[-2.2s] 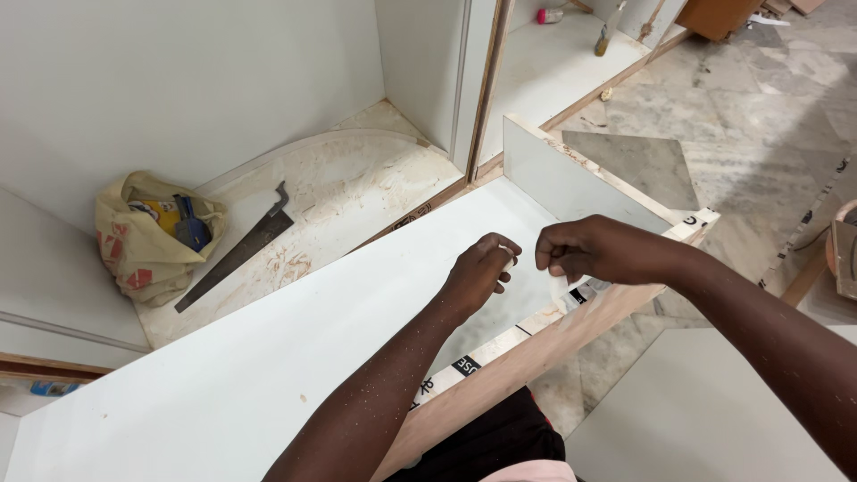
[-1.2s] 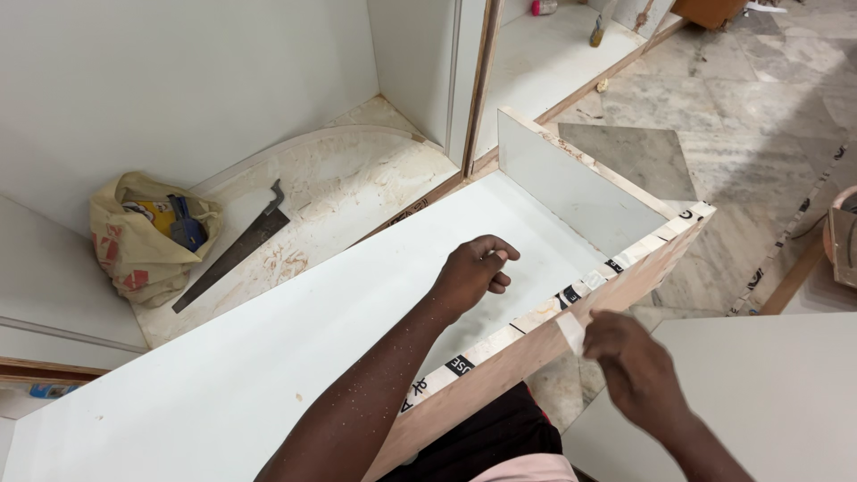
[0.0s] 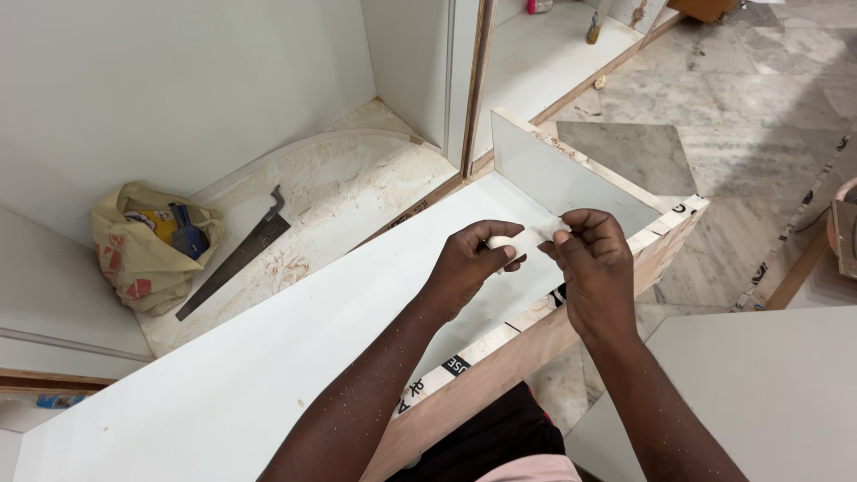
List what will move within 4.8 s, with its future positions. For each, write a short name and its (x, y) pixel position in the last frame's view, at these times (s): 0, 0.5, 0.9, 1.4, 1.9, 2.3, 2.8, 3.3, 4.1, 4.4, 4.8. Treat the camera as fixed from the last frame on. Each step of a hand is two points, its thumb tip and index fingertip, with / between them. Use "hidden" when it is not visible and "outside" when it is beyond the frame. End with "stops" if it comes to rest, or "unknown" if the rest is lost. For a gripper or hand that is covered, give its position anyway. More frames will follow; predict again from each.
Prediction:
crumpled ball of masking tape: (501, 244) (510, 244) (520, 240) (506, 224) (507, 227) (480, 227) (487, 243) (505, 262) (490, 247) (503, 257) (515, 263)
left hand: (514, 248)/(521, 232) (515, 253)/(525, 224) (515, 251)/(535, 214) (501, 223)/(515, 206) (516, 235)/(516, 208) (491, 230)/(504, 218) (503, 239)/(507, 236) (532, 258)/(519, 268) (508, 237)/(503, 256) (523, 266)/(518, 248) (528, 279)/(533, 243)
right hand: (561, 233)/(569, 219) (553, 218)/(565, 202) (538, 223)/(539, 203) (521, 236)/(524, 210) (526, 232)/(518, 215) (533, 229)/(529, 210) (549, 259)/(559, 270) (539, 276)/(573, 292) (565, 276)/(562, 278) (582, 273)/(566, 282) (572, 250)/(568, 254)

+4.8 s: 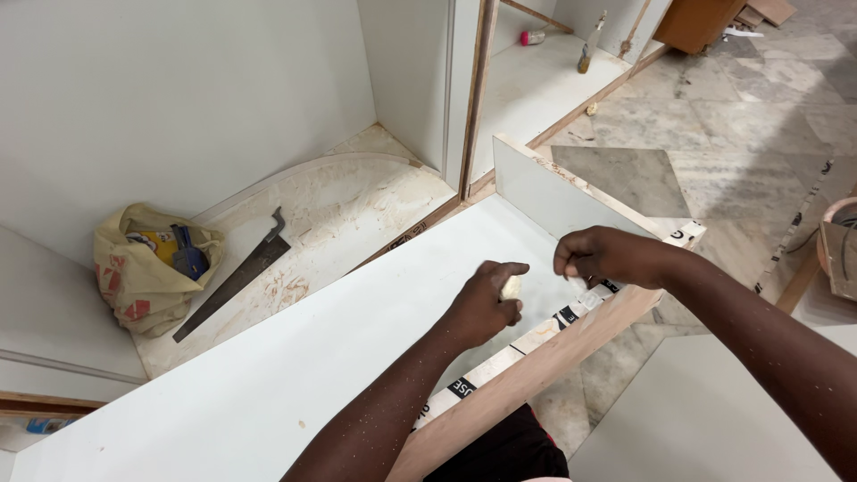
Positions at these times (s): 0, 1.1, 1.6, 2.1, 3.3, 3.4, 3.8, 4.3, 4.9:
crumpled ball of masking tape: (510, 288) (514, 291) (516, 286) (508, 270) (537, 270) (544, 272) (544, 269) (530, 263) (540, 254)
strip of masking tape: (578, 284) (579, 296) (601, 293) (546, 408) (581, 253) (585, 252) (578, 253) (560, 268) hidden
left hand: (523, 304)/(528, 268) (536, 294)/(538, 293) (534, 294)/(535, 280) (524, 273)/(532, 258) (535, 264)/(541, 246) (544, 278)/(547, 252) (541, 283)/(542, 253) (517, 269)/(526, 258) (522, 258)/(520, 244)
right hand: (566, 275)/(562, 279) (576, 284)/(578, 283) (615, 294)/(613, 305) (571, 419)/(576, 411) (565, 256)/(578, 253) (569, 253)/(581, 248) (568, 257)/(581, 248) (547, 272)/(564, 259) (580, 256)/(579, 253)

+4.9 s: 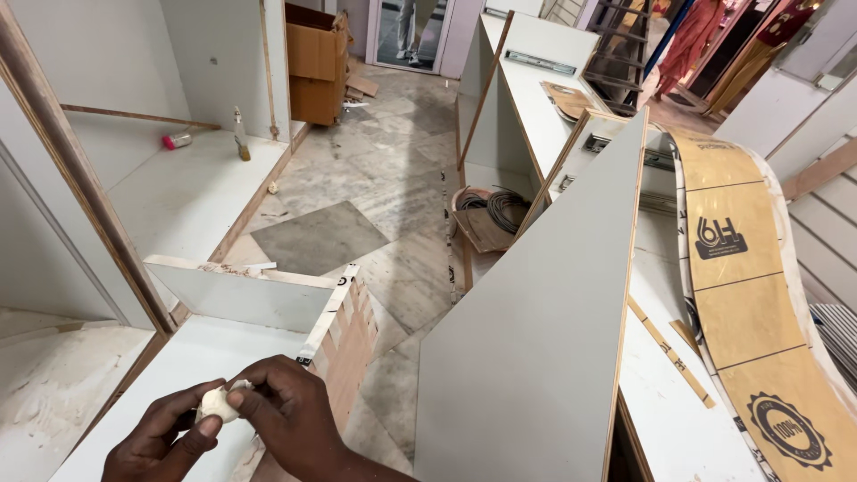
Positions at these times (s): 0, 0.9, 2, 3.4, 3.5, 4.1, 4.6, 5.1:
crumpled ball of masking tape: (217, 406) (230, 413) (206, 461) (221, 460) (219, 460) (211, 446) (195, 440) (194, 430)
strip of masking tape: hidden hidden hidden hidden hidden (308, 361) (328, 371) outside
left hand: (214, 413)/(214, 394) (221, 403)/(240, 391) (237, 428)/(242, 457) (212, 421)/(238, 443) (212, 424)/(237, 440) (221, 450)/(228, 421) (209, 443)/(210, 408) (164, 424)/(203, 403)
right hand: (232, 397)/(235, 392) (235, 405)/(239, 378) (269, 384)/(310, 378) (305, 372)/(301, 376) (297, 365)/(298, 373) (300, 343)/(301, 340) (333, 386)/(333, 366) outside

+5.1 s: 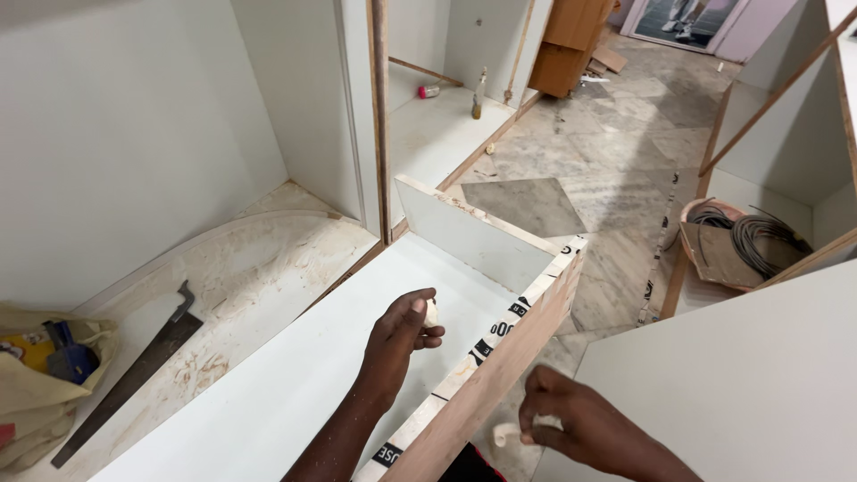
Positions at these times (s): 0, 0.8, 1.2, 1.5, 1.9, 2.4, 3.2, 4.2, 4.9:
crumpled ball of masking tape: (430, 313) (442, 314) (434, 315) (431, 328) (430, 330) (409, 330) (446, 348) stops
left hand: (419, 299)/(435, 295) (439, 311)/(449, 293) (412, 296)/(433, 297) (414, 299)/(410, 298) (441, 321)/(439, 329) (442, 321)/(424, 325) (460, 350)/(468, 344) (465, 347)/(472, 347) (465, 345)/(471, 346)
right hand: (526, 440)/(532, 429) (452, 306)/(465, 309) (443, 326)/(442, 291) (439, 345)/(443, 317) (435, 355)/(456, 323) (508, 313)/(511, 303) (538, 313)/(542, 308) (546, 311)/(546, 306) (557, 309)/(562, 302)

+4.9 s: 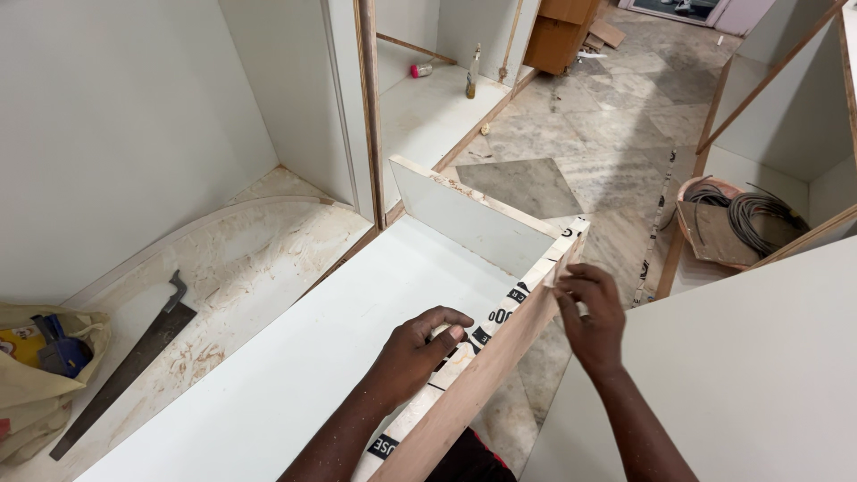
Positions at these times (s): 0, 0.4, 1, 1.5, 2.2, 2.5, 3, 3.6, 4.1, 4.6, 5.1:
crumpled ball of masking tape: (442, 333) (444, 335) (444, 323) (437, 315) (421, 293) (409, 286) (416, 292) (431, 296) (430, 313) (420, 337) (420, 342)
strip of masking tape: (552, 287) (542, 268) (483, 259) (432, 251) (441, 280) (425, 285) hidden hidden hidden hidden hidden
left hand: (462, 328)/(468, 329) (465, 332)/(471, 333) (448, 324)/(454, 294) (453, 327)/(407, 255) (427, 295)/(424, 280) (406, 282)/(416, 275) (404, 284)/(422, 300) (439, 317)/(424, 272) (427, 307)/(430, 301) (440, 333)/(442, 340) (445, 345)/(443, 349)
right hand: (557, 291)/(561, 284) (564, 248)/(570, 247) (487, 220)/(492, 216) (427, 229)/(435, 223) (457, 276)/(444, 274) (438, 306)/(435, 272) (424, 310)/(422, 276) (442, 287)/(432, 280) (480, 285)/(478, 274) (584, 251)/(585, 228) (606, 228)/(570, 244)

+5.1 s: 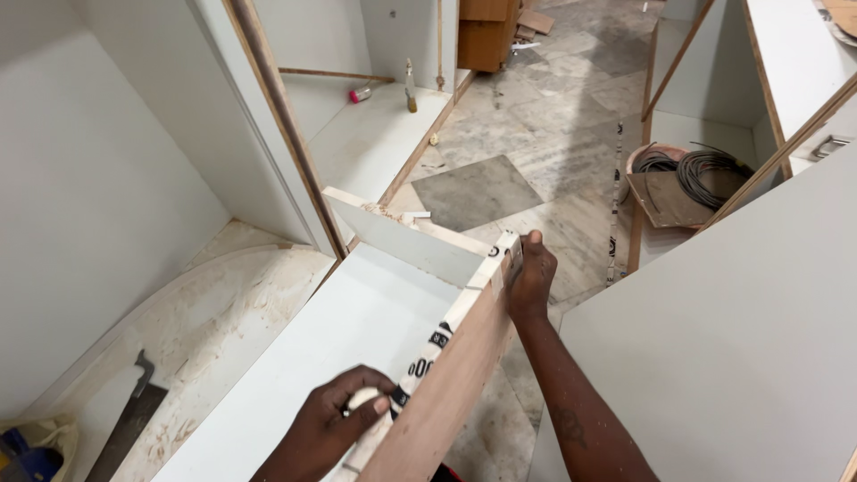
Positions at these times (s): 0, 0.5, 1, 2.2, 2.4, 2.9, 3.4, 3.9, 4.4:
crumpled ball of masking tape: (364, 400) (457, 290) (457, 286) (456, 296) (458, 300) (458, 304) (455, 280) (467, 283) (441, 265)
strip of masking tape: hidden hidden hidden (508, 303) (527, 285) (467, 256) (433, 222) (451, 239) (460, 256)
left hand: (389, 399)/(392, 400) (491, 287)/(480, 277) (491, 287)/(488, 282) (480, 289)/(476, 287) (482, 296)/(477, 288) (487, 300)/(471, 303) (460, 292)/(433, 246) (480, 293)/(452, 253) (447, 267)/(445, 247)
right hand: (538, 237)/(511, 258) (546, 250)/(510, 258) (517, 303)/(521, 292) (517, 309)/(520, 300) (542, 290)/(549, 283) (461, 242)/(450, 234) (426, 202)/(422, 199) (443, 223)/(438, 215) (497, 268)/(488, 264)

